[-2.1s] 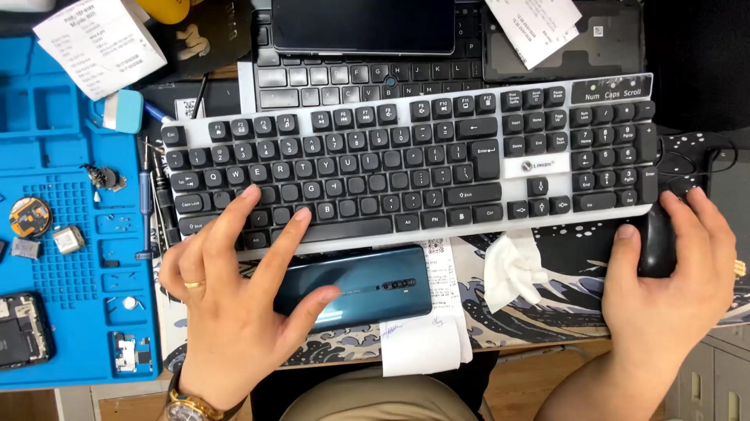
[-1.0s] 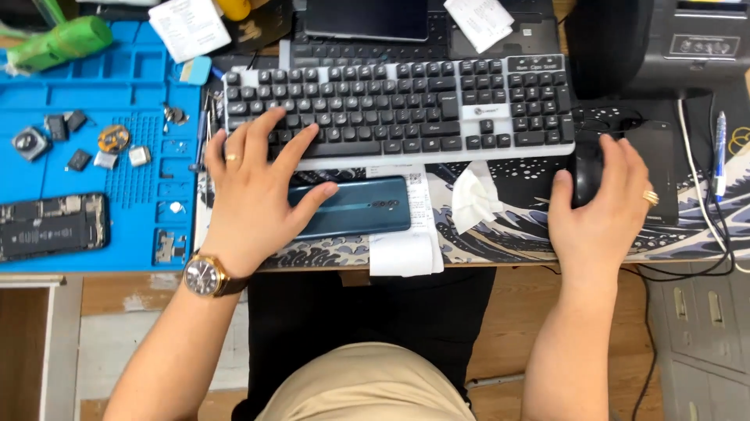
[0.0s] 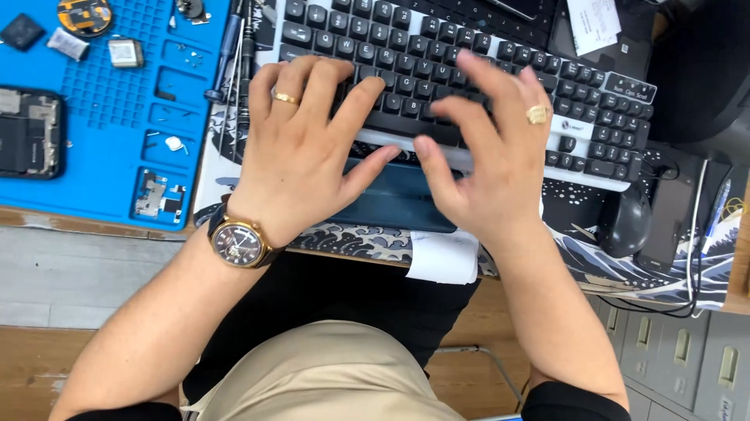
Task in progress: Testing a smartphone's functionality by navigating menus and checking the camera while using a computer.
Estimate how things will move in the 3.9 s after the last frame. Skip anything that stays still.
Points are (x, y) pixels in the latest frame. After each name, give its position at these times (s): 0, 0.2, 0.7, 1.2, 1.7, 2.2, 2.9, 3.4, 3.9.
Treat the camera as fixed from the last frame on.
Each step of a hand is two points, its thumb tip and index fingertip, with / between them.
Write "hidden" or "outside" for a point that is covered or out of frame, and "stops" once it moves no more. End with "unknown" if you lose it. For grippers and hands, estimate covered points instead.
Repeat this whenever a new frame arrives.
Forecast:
left hand: (399, 145)/(373, 82) (399, 138)/(372, 82) (401, 134)/(373, 87) (402, 131)/(377, 79) (412, 139)/(386, 75) (408, 140)/(385, 80) (399, 136)/(383, 82) (397, 138)/(382, 79) (407, 143)/(384, 71)
right hand: (423, 134)/(436, 112) (452, 130)/(451, 141) (463, 118)/(459, 123) (417, 124)/(444, 73) (411, 139)/(433, 106) (479, 113)/(511, 55) (547, 92)/(528, 70) (503, 113)/(482, 100) (444, 126)/(458, 95)

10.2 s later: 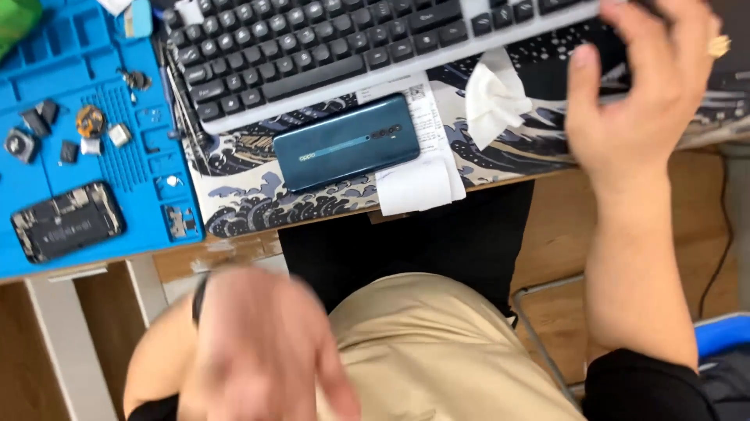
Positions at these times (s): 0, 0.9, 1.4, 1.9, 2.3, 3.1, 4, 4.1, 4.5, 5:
black computer mouse: hidden (578, 42) (578, 42) (578, 42) (578, 42) (656, 20) (655, 23) (654, 23) (654, 24) (647, 31)
left hand: (350, 414)/outside (271, 69)/(236, 39) (305, 75)/(233, 20) (292, 62)/(224, 16) (290, 59)/(222, 18) (281, 67)/(247, 37) (295, 97)/(256, 65) (304, 97)/(262, 68) (331, 107)/(285, 58) (301, 69)/(245, 25)
right hand: (588, 43)/(606, 10) (310, 58)/outside (330, 91)/(332, 51) (319, 112)/(321, 71) (349, 93)/(344, 66) (628, 25)/outside unknown

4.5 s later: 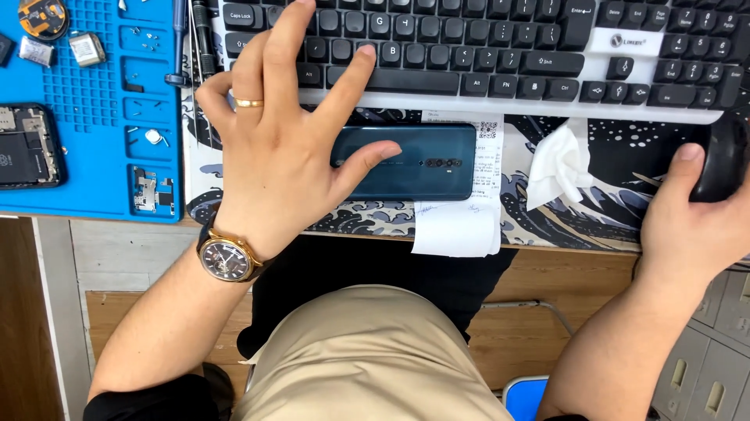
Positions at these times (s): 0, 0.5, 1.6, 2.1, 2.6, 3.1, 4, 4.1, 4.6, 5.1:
left hand: (401, 134)/(365, 55) (385, 81)/outside (405, 84)/outside (389, 72)/outside (383, 67)/outside (382, 68)/outside (372, 66)/(343, 4) (371, 64)/(344, 2) (365, 63)/(339, 4) (363, 63)/(340, 7)
right hand: (701, 150)/(745, 128) (472, 93)/(494, 44) (412, 118)/(427, 81) (419, 117)/(432, 79) (437, 78)/outside (398, 135)/(419, 78) (541, 48)/outside (539, 49)/outside (504, 53)/outside (408, 81)/(445, 17)

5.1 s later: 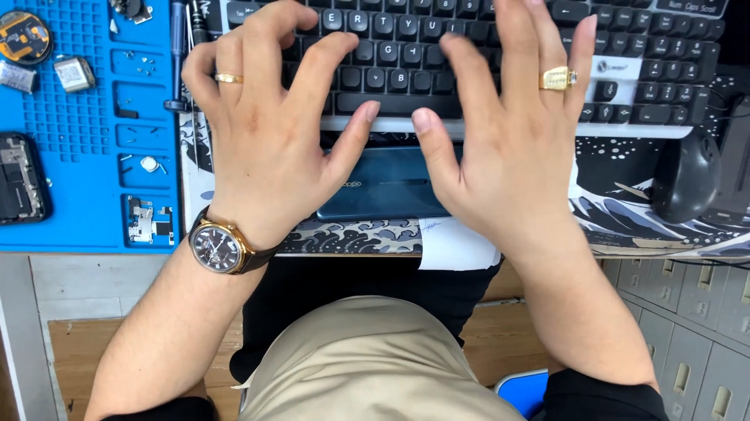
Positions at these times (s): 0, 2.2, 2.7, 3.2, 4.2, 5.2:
black computer mouse: (687, 175) hidden (670, 178) (665, 178) (664, 175) (678, 174)
left hand: (370, 97)/(347, 44) (358, 76)/(340, 32) (386, 95)/(338, 28) (360, 89)/(331, 35) (311, 101)/(326, 25) (350, 96)/(321, 33)

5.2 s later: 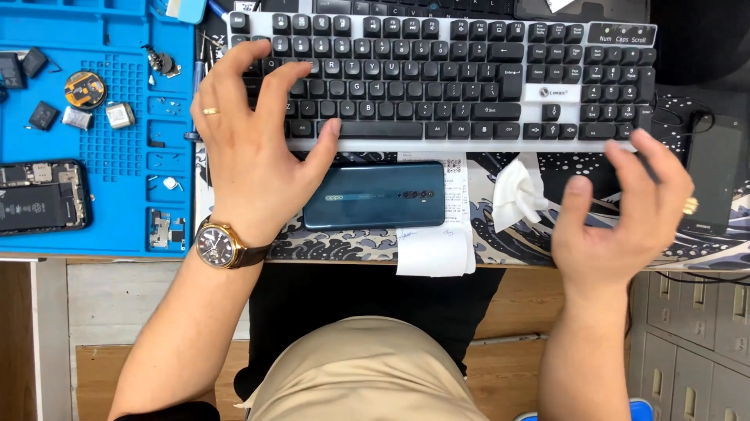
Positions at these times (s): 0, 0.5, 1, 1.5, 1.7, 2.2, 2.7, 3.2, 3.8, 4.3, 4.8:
left hand: (331, 117)/(306, 70) (374, 157)/(351, 90) (354, 133)/(325, 76) (350, 122)/(325, 77) (348, 122)/(321, 78) (357, 119)/(331, 86) (348, 126)/(327, 90) (352, 125)/(327, 88) (338, 108)/(306, 66) (339, 110)/(312, 71) (346, 119)/(332, 85)
right hand: (587, 174)/(610, 146) (390, 143)/(405, 101) (375, 187)/(400, 122) (672, 150)/(671, 125) (645, 150)/(635, 124) (630, 149)/(625, 133) (630, 177)/(671, 155) (543, 142)/(565, 109) (613, 101)/(649, 66) (661, 131)/(670, 92) unknown

